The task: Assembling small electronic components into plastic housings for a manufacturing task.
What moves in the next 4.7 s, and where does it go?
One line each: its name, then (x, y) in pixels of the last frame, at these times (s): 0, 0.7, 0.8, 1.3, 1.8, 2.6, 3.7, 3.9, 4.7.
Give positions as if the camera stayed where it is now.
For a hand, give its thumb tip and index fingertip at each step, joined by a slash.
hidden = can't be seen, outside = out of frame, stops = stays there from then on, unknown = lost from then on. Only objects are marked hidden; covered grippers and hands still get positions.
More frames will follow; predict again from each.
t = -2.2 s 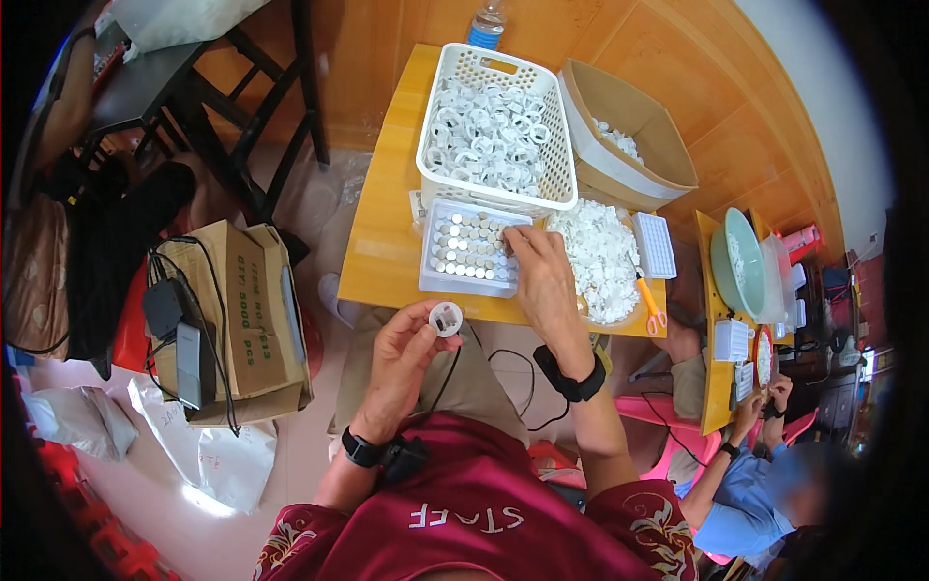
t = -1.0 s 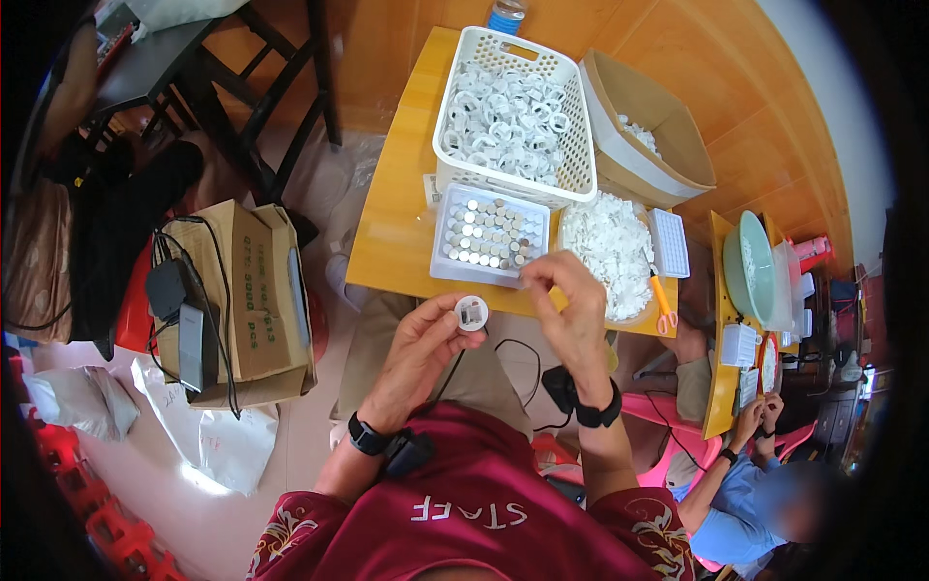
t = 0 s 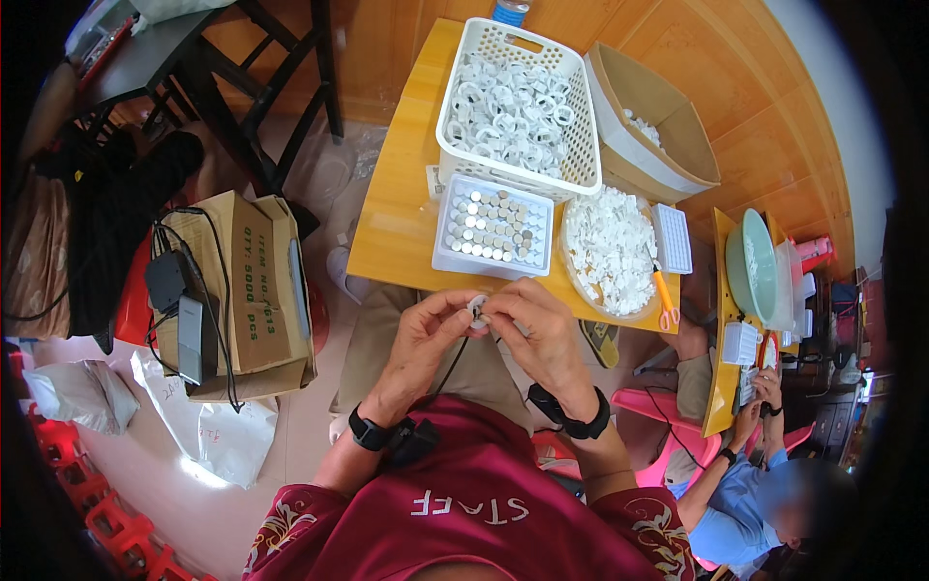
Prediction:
round white plastic housing: (479, 312) (485, 321) (482, 318) (472, 309) (475, 317) (525, 311) (520, 293) (529, 290) (538, 299)
silver button cell battery: hidden (529, 235) (521, 238) (498, 284) (478, 315) (529, 311) hidden hidden hidden
left hand: (468, 314)/(482, 297) (471, 321)/(487, 302) (467, 320)/(484, 301) (457, 311)/(474, 294) (464, 318)/(478, 301) (519, 310)/(531, 296) (506, 290)/(517, 276) (517, 286)/(527, 275) (528, 296)/(536, 284)
right hand: (494, 313)/(491, 304) (543, 243)/(542, 232) (537, 246)/(535, 236) (515, 290)/(511, 277) (492, 326)/(488, 311) (538, 308)/(539, 301) (646, 261)/(647, 256) (631, 269)/(633, 261) (625, 267)/(624, 261)

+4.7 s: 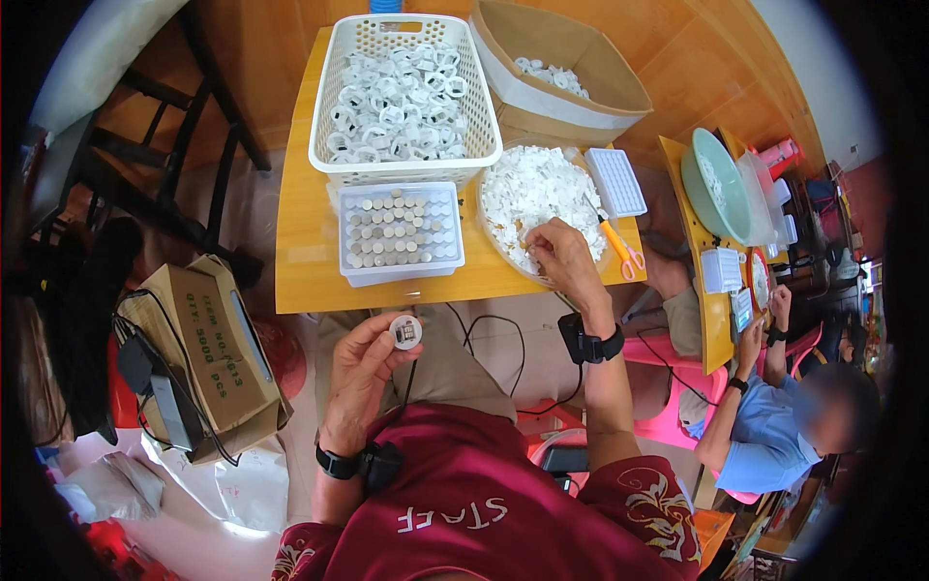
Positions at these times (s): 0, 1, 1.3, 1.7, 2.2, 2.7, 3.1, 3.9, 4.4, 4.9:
round white plastic housing: (405, 333) (398, 342) (373, 353) (359, 359) (367, 357) (389, 352) (472, 334) (447, 328) (437, 337) (438, 330)
small white plastic cover: hidden (473, 295) (390, 352) (362, 361) hidden hidden hidden hidden hidden hidden
left hand: (388, 335)/(402, 315) (380, 344)/(394, 324) (356, 355)/(374, 336) (345, 361)/(363, 340) (359, 355)/(373, 333) (386, 352)/(394, 339) (480, 339)/(482, 327) (441, 339)/(444, 312) (424, 347)/(431, 324) (431, 334)/(437, 314)
right hand: (539, 250)/(535, 243) (484, 288)/(478, 277) (403, 347)/(396, 338) (374, 362)/(366, 352) (381, 354)/(371, 346) (402, 348)/(405, 334) (481, 333)/(484, 329) (458, 326)/(458, 318) (441, 334)/(440, 324) (449, 332)/(449, 321)

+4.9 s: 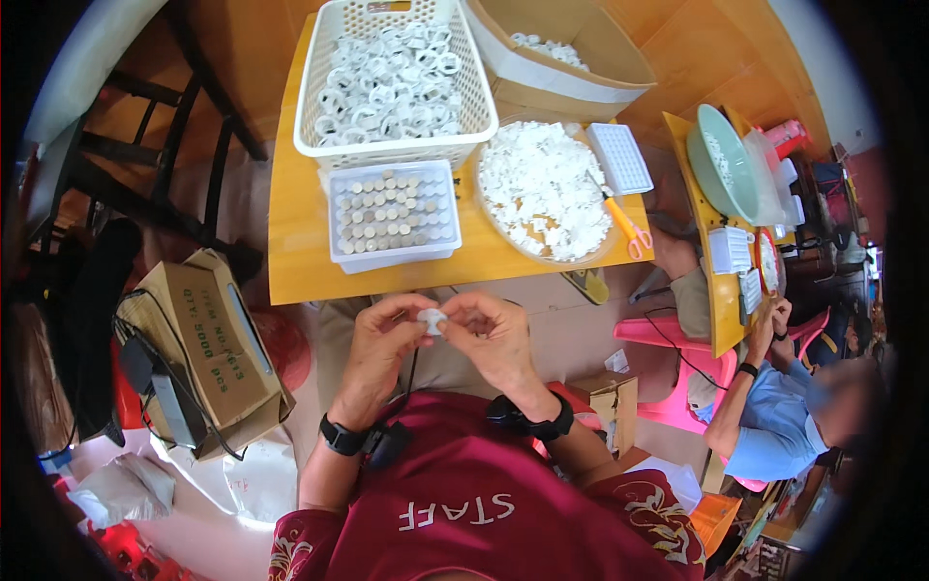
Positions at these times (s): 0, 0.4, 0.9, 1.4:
round white plastic housing: (431, 321) (467, 305) hidden hidden
left hand: (423, 325)/(429, 303) (417, 347)/(421, 312) (385, 383)/(396, 358) (368, 405)/(382, 380)
right hand: (444, 323)/(443, 310) (485, 306)/(482, 290) unknown

